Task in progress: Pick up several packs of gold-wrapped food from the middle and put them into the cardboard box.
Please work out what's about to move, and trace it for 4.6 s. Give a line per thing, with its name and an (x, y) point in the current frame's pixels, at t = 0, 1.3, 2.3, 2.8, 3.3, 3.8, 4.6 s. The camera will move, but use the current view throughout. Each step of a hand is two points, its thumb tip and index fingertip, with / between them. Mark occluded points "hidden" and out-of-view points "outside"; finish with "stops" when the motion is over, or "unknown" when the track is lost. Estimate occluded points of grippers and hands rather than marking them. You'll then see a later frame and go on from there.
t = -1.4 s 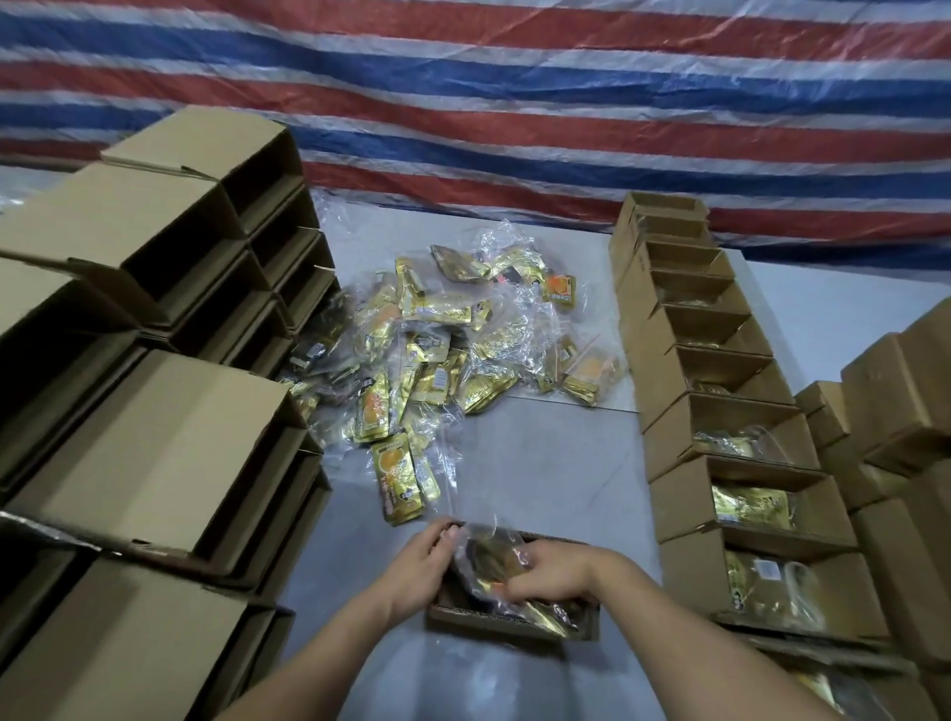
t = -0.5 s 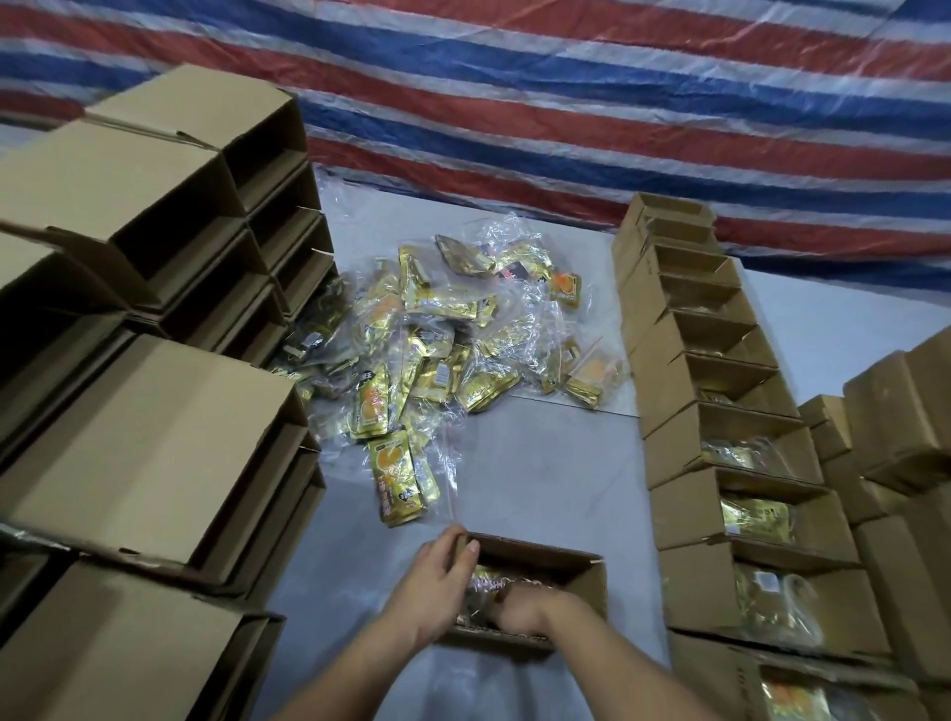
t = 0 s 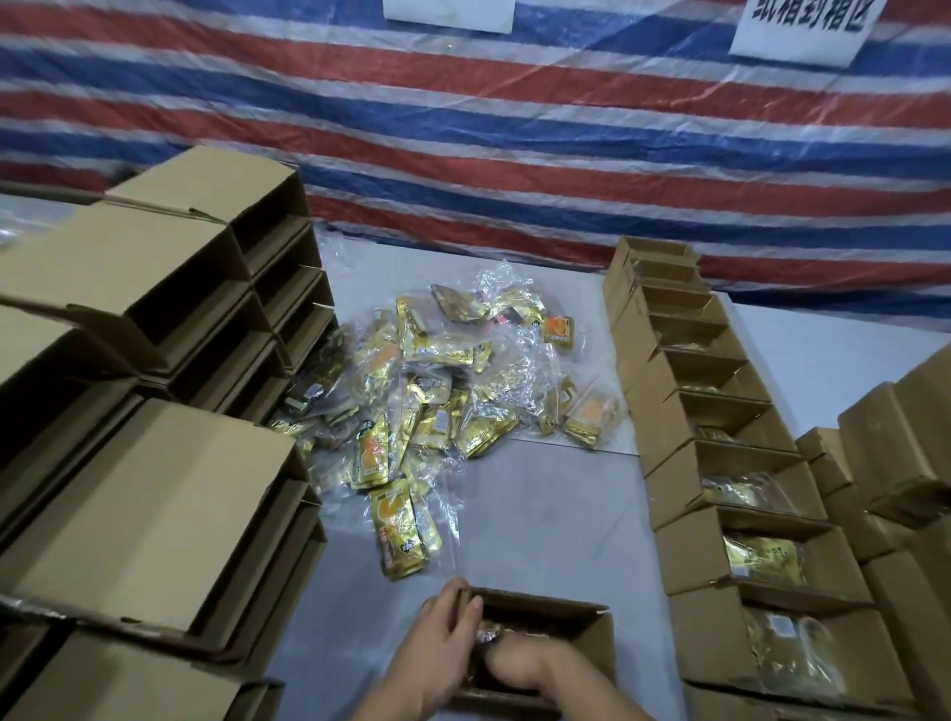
small open cardboard box: (532, 654) hidden (573, 636) (538, 678) (536, 648) (535, 645) (554, 700)
clear bag of gold food packs: (591, 416) (610, 422) (640, 471) (535, 641) (503, 651) (527, 634) (548, 695)
left hand: (481, 595)/(485, 590) (592, 447)/(587, 415) (603, 466)/(583, 423) (477, 593)/(492, 602) (478, 590)/(485, 604) (480, 589)/(484, 602) (505, 632)/(512, 652)
right hand: (464, 635)/(461, 621) (644, 448)/(622, 460) (639, 429)/(598, 428) (535, 668)/(519, 633) (517, 670)/(509, 618) (500, 643)/(515, 654) (611, 671)/(647, 632)

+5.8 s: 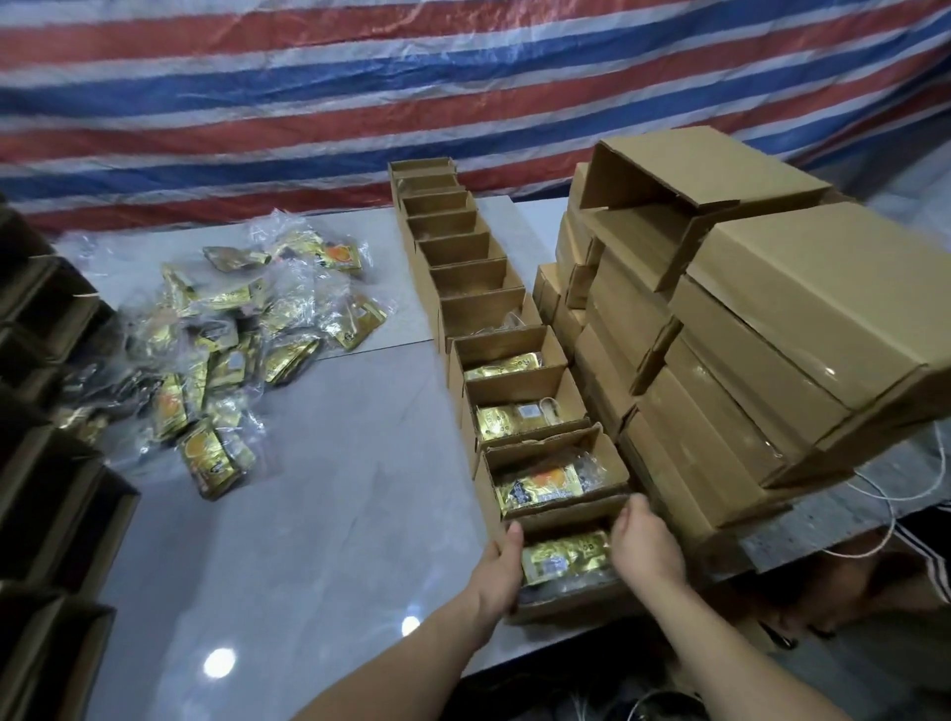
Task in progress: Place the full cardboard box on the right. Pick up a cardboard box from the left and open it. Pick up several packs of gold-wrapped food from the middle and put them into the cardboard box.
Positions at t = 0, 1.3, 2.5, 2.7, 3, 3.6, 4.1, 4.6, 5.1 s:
small open cardboard box: outside outside (230, 428) (291, 468) (310, 508) (300, 500) (306, 493) stops
clear bag of gold food packs: (217, 456) (217, 456) (217, 456) (217, 456) (217, 456) (217, 456) (213, 440) (193, 364) (300, 342)
left hand: (513, 518)/(505, 533) (46, 334)/(51, 324) (216, 373)/(219, 376) (269, 426)/(262, 434) (282, 467)/(276, 472) (227, 432)/(228, 441) (252, 439)/(181, 447) (227, 381)/(208, 367) (272, 341)/(270, 315)
right hand: (623, 511)/(624, 519) (217, 387)/(223, 400) (272, 370)/(272, 364) (338, 415)/(332, 416) (355, 460)/(351, 458) (328, 430)/(340, 448) (331, 388)/(335, 405) (266, 352)/(276, 353) (288, 320)/(284, 333)

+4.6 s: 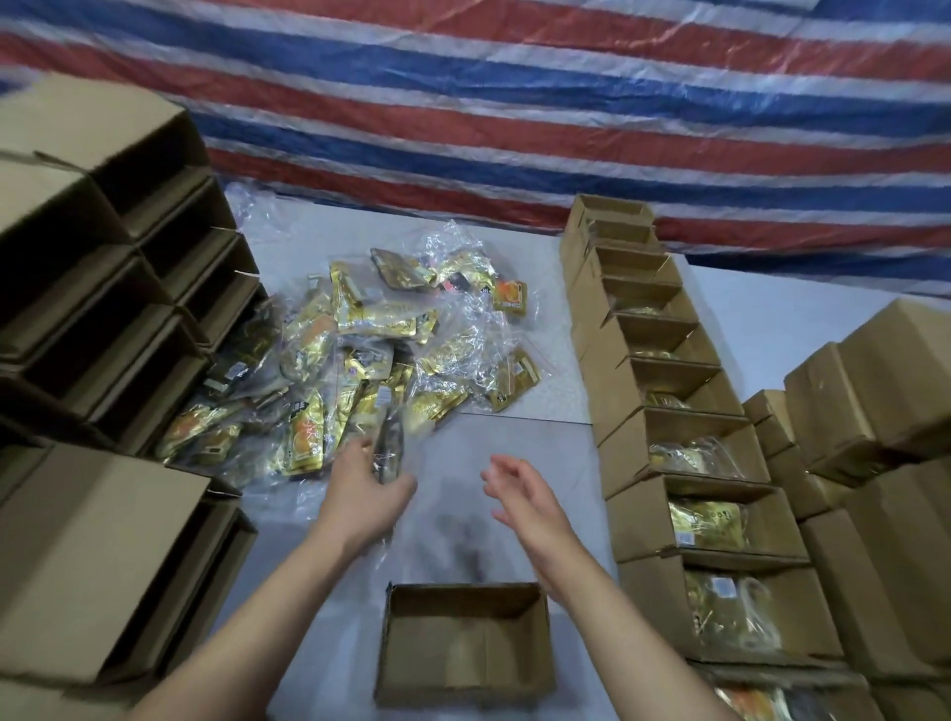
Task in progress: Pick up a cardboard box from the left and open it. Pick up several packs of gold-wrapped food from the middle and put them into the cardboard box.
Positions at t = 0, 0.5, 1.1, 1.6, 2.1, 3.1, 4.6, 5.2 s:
small open cardboard box: (464, 644) (464, 644) (460, 654) (467, 652) (466, 663) (465, 599) stops
clear bag of gold food packs: (379, 443) (553, 500) (457, 636) (434, 659) (442, 649) (445, 623) stops
clear bag of gold food packs: (306, 434) (306, 434) (306, 434) (306, 434) (306, 434) (304, 427) (424, 377) (546, 403)
left hand: (410, 474)/(394, 450) (537, 509)/(515, 443) (403, 582)/(414, 605) (400, 589)/(408, 615) (400, 591)/(409, 614) (349, 437)/(328, 432) (384, 372)/(394, 358) (525, 382)/(521, 350)
right hand: (479, 469)/(482, 463) (542, 463)/(511, 457) (446, 667)/(456, 655) (443, 689)/(428, 618) (412, 656)/(432, 645) (481, 539)/(496, 550) (457, 419)/(469, 405) (549, 341)/(479, 368)

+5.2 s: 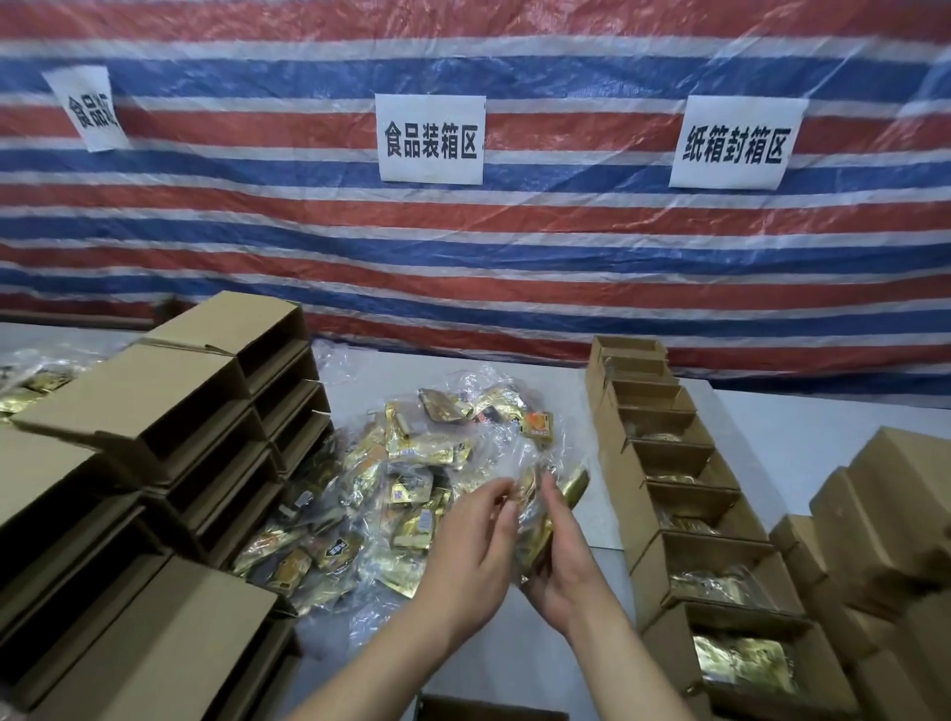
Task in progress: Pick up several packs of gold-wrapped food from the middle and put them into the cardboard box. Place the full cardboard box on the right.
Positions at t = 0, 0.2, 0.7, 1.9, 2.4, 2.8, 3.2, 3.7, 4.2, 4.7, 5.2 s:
small open cardboard box: (492, 711) (492, 711) outside outside outside outside (572, 586) (580, 540) (585, 548) (586, 539) (586, 539)
clear bag of gold food packs: (538, 520) (549, 550) (521, 677) outside outside (521, 711) (567, 573) (575, 525) (574, 530) hidden hidden
left hand: (515, 502)/(517, 477) (489, 534)/(486, 498) (424, 706)/(428, 686) (427, 712)/outside (428, 711)/(430, 692) (468, 659)/(481, 668) (526, 531)/(517, 531) (537, 490)/(532, 497) (544, 499)/(529, 505) (443, 497)/(448, 500) (246, 533)/(248, 529)
right hand: (536, 470)/(487, 491) (545, 513)/(516, 515) (497, 700)/(504, 647) outside outside (583, 694)/(584, 702) (626, 571)/(625, 578) (625, 518)/(632, 524) (621, 525)/(632, 519) (552, 536)/(550, 529) (471, 536)/(463, 542)

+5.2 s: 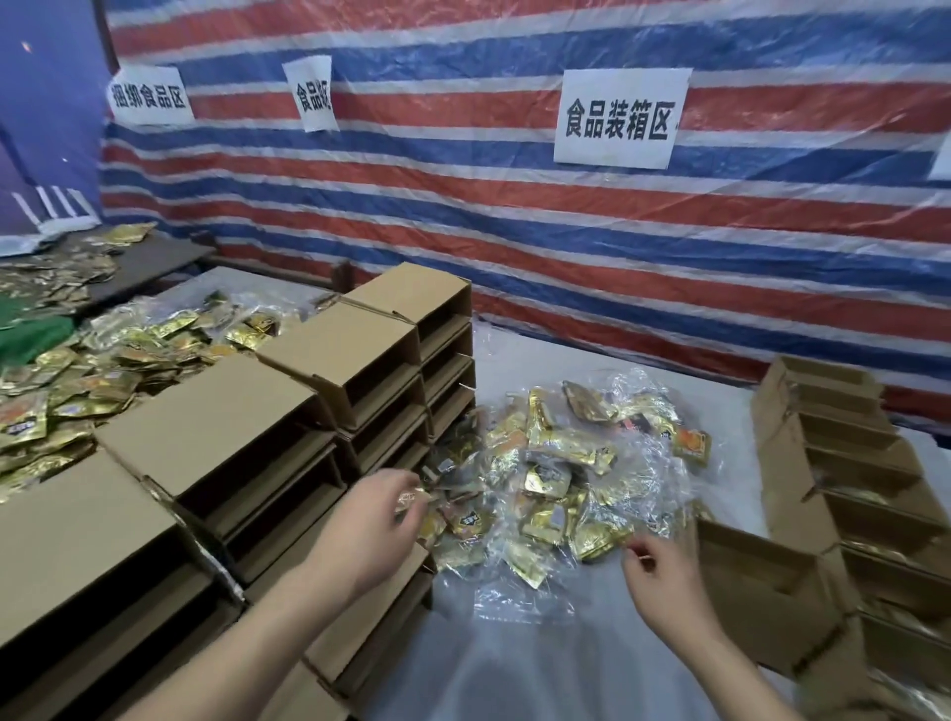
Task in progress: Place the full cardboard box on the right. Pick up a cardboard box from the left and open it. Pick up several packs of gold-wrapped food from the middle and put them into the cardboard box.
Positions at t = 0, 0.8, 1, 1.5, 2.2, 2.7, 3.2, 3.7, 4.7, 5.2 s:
small open cardboard box: (82, 572) (14, 603) (72, 628) (619, 642) outside outside outside stops
clear bag of gold food packs: (550, 520) (550, 520) (550, 520) (550, 520) (550, 520) (550, 520) (558, 515) (553, 513) (718, 557) (710, 687)
left hand: (426, 495)/(425, 490) (28, 576)/(71, 487) (53, 581)/(94, 537) (642, 559)/(637, 547) (596, 710)/outside (592, 706)/(579, 709) (574, 526)/(540, 511) (572, 543)/(545, 534) (744, 589)/(715, 513) (645, 618)/(632, 590)
right hand: (626, 553)/(617, 557) (392, 508)/(383, 513) (369, 482)/(358, 485) (692, 595)/(679, 561) outside outside (702, 687)/(707, 682) (731, 691)/(728, 688) (736, 547)/(687, 527) (686, 666)/(699, 609)

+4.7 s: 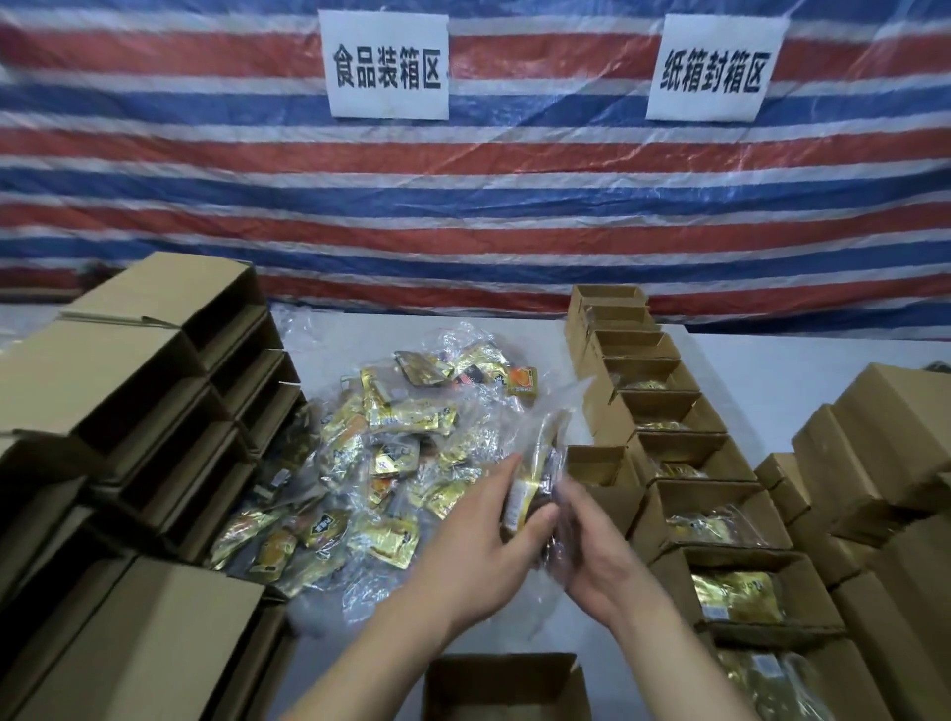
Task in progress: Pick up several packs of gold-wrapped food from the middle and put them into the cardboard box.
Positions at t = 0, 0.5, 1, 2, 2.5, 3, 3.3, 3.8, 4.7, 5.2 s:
small open cardboard box: (505, 691) (505, 691) outside outside outside (507, 709) (507, 709) (507, 709) (507, 709) outside
clear bag of gold food packs: (538, 483) (554, 598) outside outside outside outside stops
clear bag of gold food packs: (388, 543) (388, 543) (388, 543) (388, 543) (388, 543) (388, 543) (400, 543) (400, 542) (553, 560) (552, 665)
left hand: (553, 509)/(527, 446) (489, 563)/(479, 539) (433, 667)/(449, 685) (438, 681)/(446, 690) (437, 673)/(446, 670) (407, 578)/(407, 559) (402, 565)/(406, 517) (427, 516)/(408, 517) (555, 550)/(541, 454) (444, 669)/(439, 646)
right hand: (545, 471)/(508, 466) (527, 594)/(534, 533) outside outside/(489, 715) outside/(495, 714) (526, 663)/(516, 671) (575, 612)/(566, 608) (581, 604)/(566, 604) (522, 543)/(502, 511) (522, 667)/(516, 599)

